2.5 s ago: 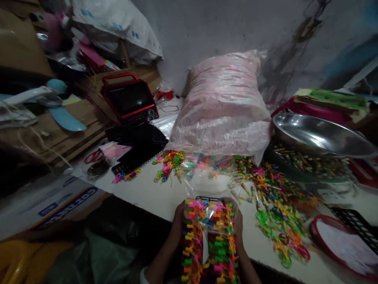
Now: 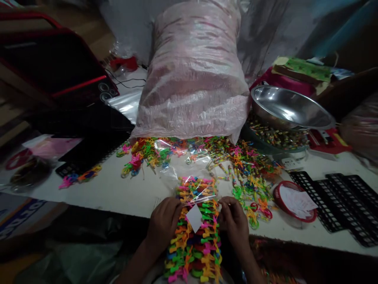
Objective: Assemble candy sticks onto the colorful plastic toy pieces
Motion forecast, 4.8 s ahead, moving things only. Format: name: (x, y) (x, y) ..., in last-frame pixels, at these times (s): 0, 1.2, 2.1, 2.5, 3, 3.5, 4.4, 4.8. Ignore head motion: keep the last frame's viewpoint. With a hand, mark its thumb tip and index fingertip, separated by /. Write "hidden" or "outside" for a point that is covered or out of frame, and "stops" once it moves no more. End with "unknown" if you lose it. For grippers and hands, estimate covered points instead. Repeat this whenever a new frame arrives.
clear bag of colorful candy toys: (196, 230) (192, 228) (193, 199) (192, 195) (191, 192) (196, 196) (200, 216) (213, 230)
left hand: (181, 207)/(182, 206) (165, 256)/(171, 255) (197, 230)/(201, 235) (199, 229)/(201, 234) (200, 228)/(202, 231) (206, 231)/(209, 232) (177, 247)/(181, 249) (175, 241)/(176, 247)
right hand: (224, 204)/(222, 205) (225, 262)/(220, 255) (206, 210)/(204, 198) (210, 211)/(203, 202) (209, 218)/(204, 210) (219, 212)/(222, 199) (236, 251)/(227, 244) (263, 252)/(254, 246)

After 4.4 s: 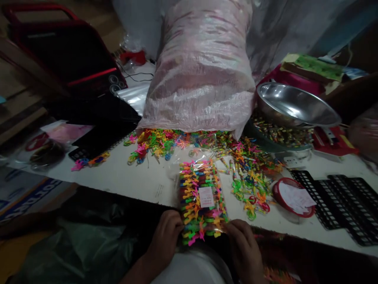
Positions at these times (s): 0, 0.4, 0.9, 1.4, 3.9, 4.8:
clear bag of colorful candy toys: (201, 201) (214, 207) outside outside hidden hidden
left hand: (179, 226)/(182, 229) (180, 214)/(180, 219) unknown
right hand: (234, 234)/(226, 226) (259, 229)/(251, 222) outside/(266, 249) outside (227, 195)/(228, 184) unknown

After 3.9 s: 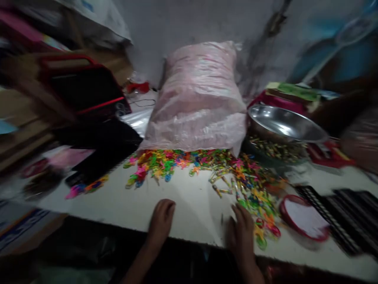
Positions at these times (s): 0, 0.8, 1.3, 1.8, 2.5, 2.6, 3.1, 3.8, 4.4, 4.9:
black plastic grid rack: hidden hidden hidden hidden (139, 180) (170, 198) (198, 215) (209, 222) (212, 221) (209, 212)
yellow and blue toy candy sticks: hidden hidden hidden hidden hidden hidden (263, 211) (216, 197) (191, 203) (183, 200)
left hand: (175, 205)/(176, 205) (108, 155)/(104, 147) (135, 141)/(132, 138) (128, 143)/(129, 142) (136, 144)/(136, 144) (160, 163)/(159, 164) (187, 191)/(187, 188) (190, 217)/(185, 207) (186, 225)/(178, 212) (185, 202)/(186, 197)

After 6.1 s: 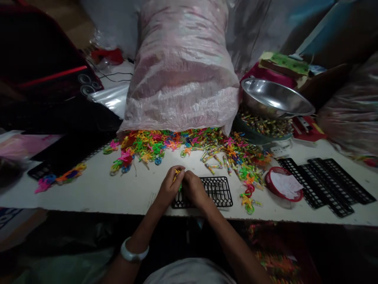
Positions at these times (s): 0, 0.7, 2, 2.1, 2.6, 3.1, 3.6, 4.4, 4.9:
black plastic grid rack: (203, 192) (205, 185) (201, 186) (202, 186) (202, 187) (203, 187) (202, 183) (203, 182) (206, 182)
orange, green and purple toy candy sticks: hidden (227, 161) (200, 186) (199, 187) (186, 196) (181, 204) (188, 203) (184, 200) (178, 199)
left hand: (183, 172)/(185, 168) (184, 169)/(184, 163) (198, 182)/(203, 173) (193, 174)/(197, 164) (185, 168)/(191, 166) (185, 169)/(191, 167) (186, 171)/(191, 169) (188, 175)/(192, 170) (189, 174)/(193, 168)
right hand: (186, 179)/(180, 176) (224, 166)/(226, 161) (194, 194)/(193, 190) (188, 194)/(190, 191) (180, 197)/(181, 195) (181, 203)/(176, 202) (185, 203)/(182, 198) (186, 201)/(181, 200) (251, 189)/(248, 179)

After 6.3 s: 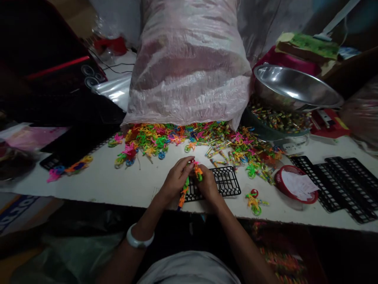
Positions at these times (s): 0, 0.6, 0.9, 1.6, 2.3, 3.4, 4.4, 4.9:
pink, orange and green toy candy sticks: (197, 170) (188, 172) (186, 171) (185, 173) (184, 171) (185, 174) stops
green, yellow and blue toy candy sticks: hidden hidden (249, 149) (209, 170) (197, 196) hidden hidden hidden
red, yellow and green toy candy sticks: (255, 202) (255, 202) (255, 202) (255, 202) (255, 202) (255, 202) (196, 196) (192, 201)
left hand: (191, 166)/(195, 158) (195, 169)/(195, 167) (192, 168)/(192, 166) (191, 170)/(192, 163) (191, 170)/(190, 160) (184, 181)/(188, 163) stops
right hand: (193, 173)/(192, 174) (198, 175)/(192, 174) (249, 153)/(246, 152) (208, 181)/(211, 173) (190, 201)/(191, 200) (215, 199)/(208, 190) (193, 197)/(188, 197) (193, 200)/(185, 194)

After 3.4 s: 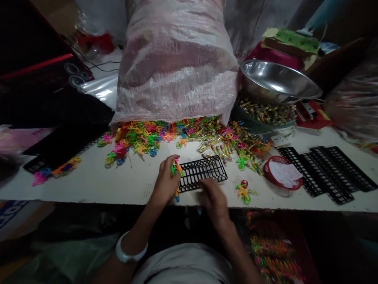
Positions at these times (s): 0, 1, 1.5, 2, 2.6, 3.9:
red, yellow and green toy candy sticks: (244, 192) (189, 189) (185, 193) (210, 177) (197, 190) hidden
right hand: (207, 191)/(200, 182) (186, 190)/(181, 190) (186, 193)/(179, 187) (202, 186)/(204, 183) (188, 190)/(186, 187) (243, 166)/(240, 160)

